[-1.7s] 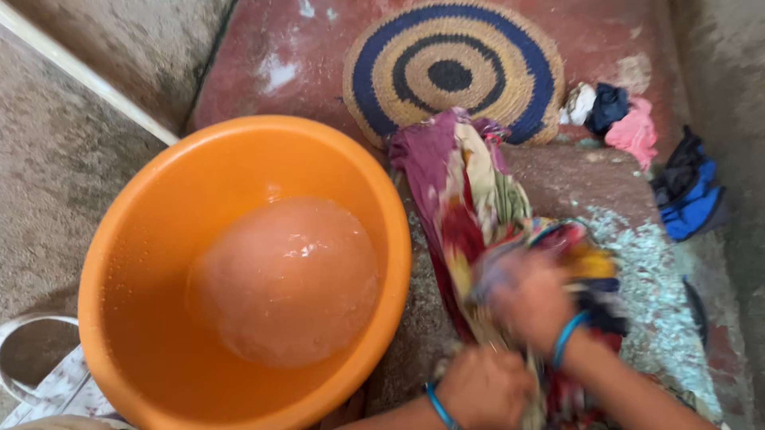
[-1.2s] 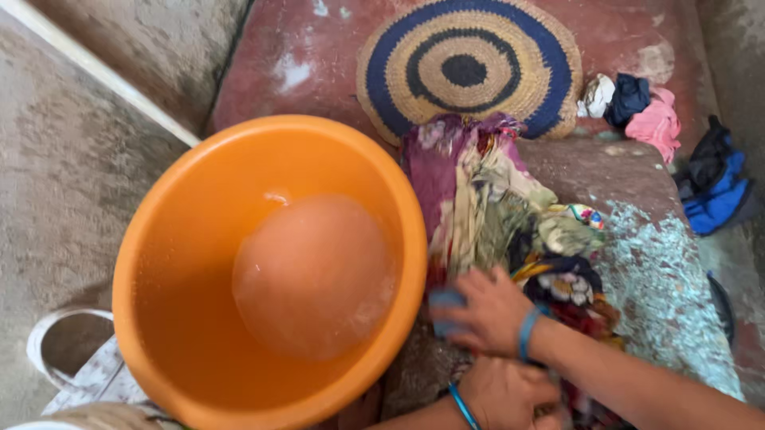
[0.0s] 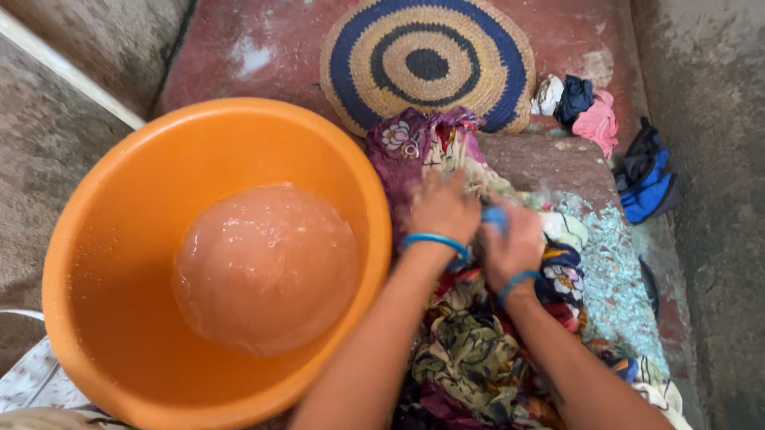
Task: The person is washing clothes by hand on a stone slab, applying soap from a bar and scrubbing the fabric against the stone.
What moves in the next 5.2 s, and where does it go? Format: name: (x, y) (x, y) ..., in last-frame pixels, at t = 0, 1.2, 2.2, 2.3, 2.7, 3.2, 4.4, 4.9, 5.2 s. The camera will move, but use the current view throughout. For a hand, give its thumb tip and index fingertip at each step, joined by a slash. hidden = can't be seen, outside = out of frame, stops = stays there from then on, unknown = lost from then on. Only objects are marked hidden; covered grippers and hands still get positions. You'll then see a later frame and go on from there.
multicolored floral garment: (490, 287) (500, 283) (515, 311) (525, 310) (522, 321) (523, 327) (538, 343) (523, 327) (539, 321)
blue soap bar: (495, 220) (427, 278) (478, 260) (459, 262) (439, 263) (450, 271) (523, 287) (523, 255) (502, 292)
left hand: (463, 203)/(455, 174) (497, 375)/(488, 359) (499, 360)/(494, 341) (502, 366)/(494, 347) (504, 365)/(494, 344) (500, 361)/(485, 342) (483, 326)/(480, 307) (473, 319)/(474, 270) (471, 316)/(468, 264)
right hand: (483, 224)/(500, 201) (431, 288)/(418, 259) (474, 271)/(470, 243) (455, 280)/(440, 249) (445, 277)/(429, 250) (449, 279)/(444, 245) (522, 314)/(498, 274) (521, 276)/(521, 251) (499, 305)/(496, 270)

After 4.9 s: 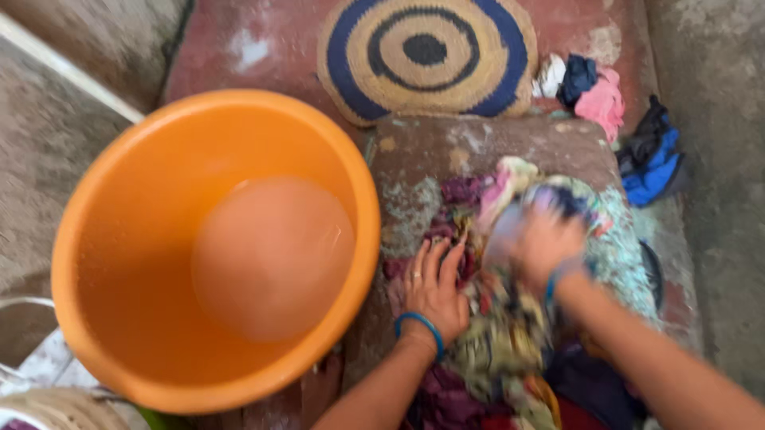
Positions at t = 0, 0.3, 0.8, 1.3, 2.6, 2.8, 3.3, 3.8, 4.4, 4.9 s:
multicolored floral garment: (508, 305) (522, 298) (526, 306) (519, 303) (507, 316) (498, 327) (483, 325) (485, 306) (503, 294) (506, 306)
blue soap bar: (507, 233) (483, 270) (665, 244) (642, 274) stops
left hand: (455, 297)/(455, 249) (454, 295)/(448, 243) (449, 292)/(454, 258) (487, 249)/(459, 203) (479, 249)/(459, 225) (485, 274)/(479, 252) (467, 244)/(460, 216) (471, 189)/(459, 174) (472, 166)/(454, 155) (484, 193)/(464, 182)
right hand: (509, 255)/(508, 230) (485, 284)/(481, 250) (651, 248)/(666, 233) (554, 235)/(571, 197) (481, 252)/(482, 216) (475, 272)/(475, 252) (469, 239)/(472, 224) (476, 185)/(492, 171) (496, 149)/(503, 146) (512, 166)/(510, 166)

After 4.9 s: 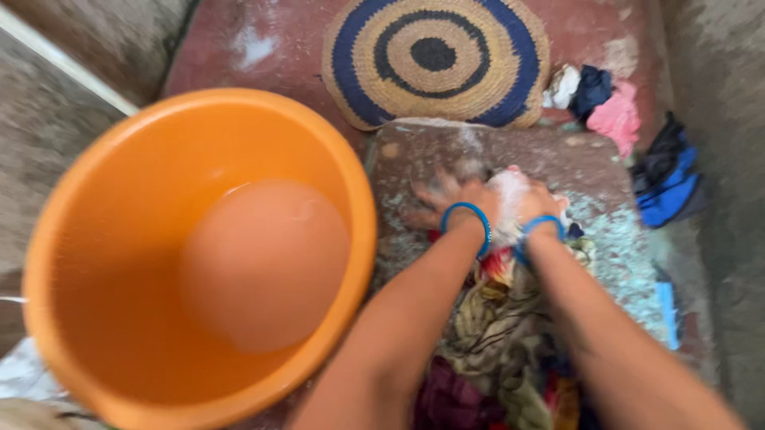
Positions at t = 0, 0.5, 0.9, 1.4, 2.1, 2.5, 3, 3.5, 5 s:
multicolored floral garment: (502, 317) (484, 318) (494, 339) (471, 346) (533, 346) (495, 313) (498, 329) (484, 336) (472, 352)
left hand: (490, 197)/(469, 184) (492, 189)/(489, 171) (479, 277)/(470, 247) (473, 224)/(466, 228) (437, 254)/(427, 240) (455, 237)/(444, 225) (510, 253)/(492, 239) (497, 289)/(490, 274) (469, 242)/(456, 256)
right hand: (521, 171)/(518, 170) (496, 172)/(503, 179) (500, 264)/(493, 265) (494, 221)/(497, 239) (659, 244)/(663, 221) (518, 254)/(513, 225) (512, 262)/(519, 240) (505, 273)/(499, 258) (481, 234)/(475, 256)

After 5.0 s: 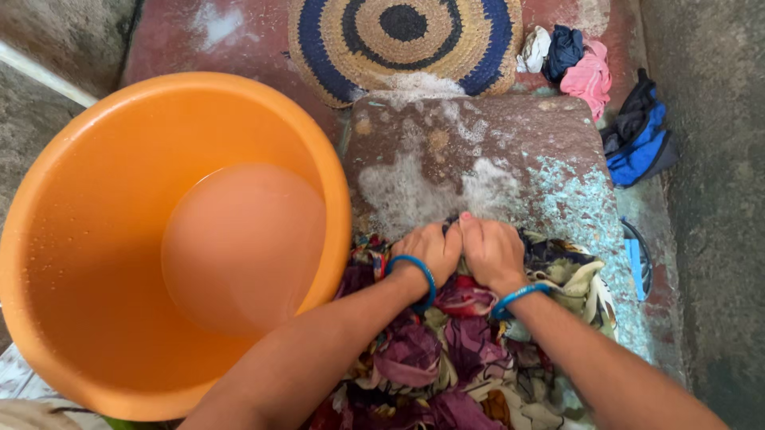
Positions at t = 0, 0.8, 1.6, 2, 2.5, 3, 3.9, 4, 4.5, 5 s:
multicolored floral garment: (466, 334) (467, 352) (484, 322) (479, 289) (483, 269) (483, 286) (467, 284) (459, 284) (464, 322) (458, 332)
left hand: (456, 226)/(445, 241) (447, 202)/(425, 195) (499, 322)/(487, 236) (480, 247)/(466, 246) (519, 239)/(491, 221) (488, 235)/(464, 206) (500, 222)/(472, 190) (489, 275)/(479, 230) (432, 234)/(433, 230) (444, 221)/(441, 222)
right hand: (467, 218)/(463, 240) (556, 402)/(552, 383) (551, 238)/(577, 233) (482, 216)/(478, 186) (522, 233)/(519, 235) (504, 239)/(502, 232) (505, 239)/(489, 237) (501, 268)/(498, 254) (484, 237)/(493, 230) (488, 228)/(487, 219)

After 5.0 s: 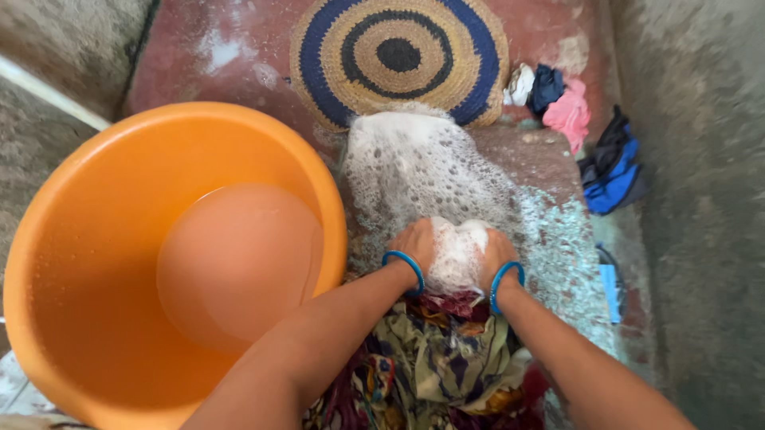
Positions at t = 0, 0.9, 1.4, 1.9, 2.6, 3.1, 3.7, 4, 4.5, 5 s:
multicolored floral garment: (442, 340) (332, 292) (332, 292) (417, 266) (424, 243) (410, 247) (425, 272) (401, 250) (422, 262) (420, 264)
left hand: (431, 237)/(429, 239) (286, 168)/(313, 173) (324, 182)/(371, 190) (216, 215)/(242, 220) (280, 184)/(299, 188) (349, 203)/(392, 203) (224, 225)/(247, 230) (325, 193)/(367, 203) (238, 211)/(243, 219) (396, 208)/(396, 179)
right hand: (473, 243)/(472, 236) (432, 175)/(448, 156) (416, 141)/(396, 150) (447, 218)/(454, 204) (397, 231)/(403, 207) (401, 221)/(403, 196) (447, 289)/(443, 257) (438, 190)/(452, 158) (422, 239)/(424, 212) (410, 200)/(422, 169)

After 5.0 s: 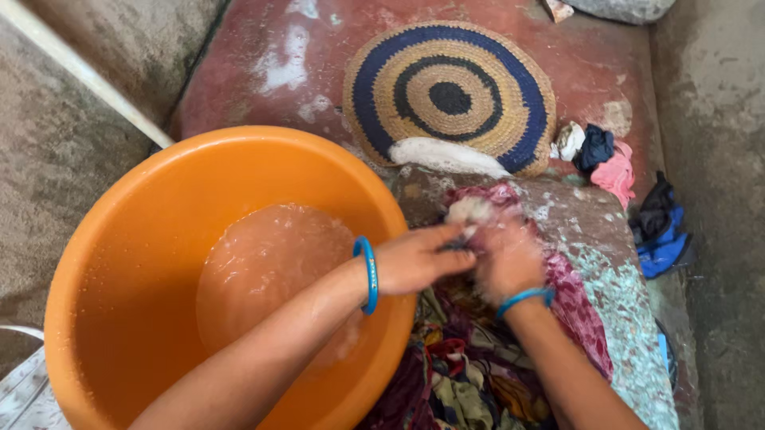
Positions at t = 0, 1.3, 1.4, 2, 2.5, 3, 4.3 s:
multicolored floral garment: (490, 322) (531, 351) (530, 346) (534, 332) (530, 344) (508, 370) (510, 399)
left hand: (474, 261)/(465, 225) (556, 319)/(542, 294) (548, 296)/(520, 268) (543, 241)/(522, 209) (513, 243)/(508, 199) (508, 351)/(484, 315) (529, 269)/(506, 257)
right hand: (469, 244)/(483, 212) (532, 306)/(525, 308) (526, 285)/(525, 299) (526, 245)/(531, 240) (534, 249)/(532, 238) (530, 336)/(523, 337) (522, 258)/(514, 286)

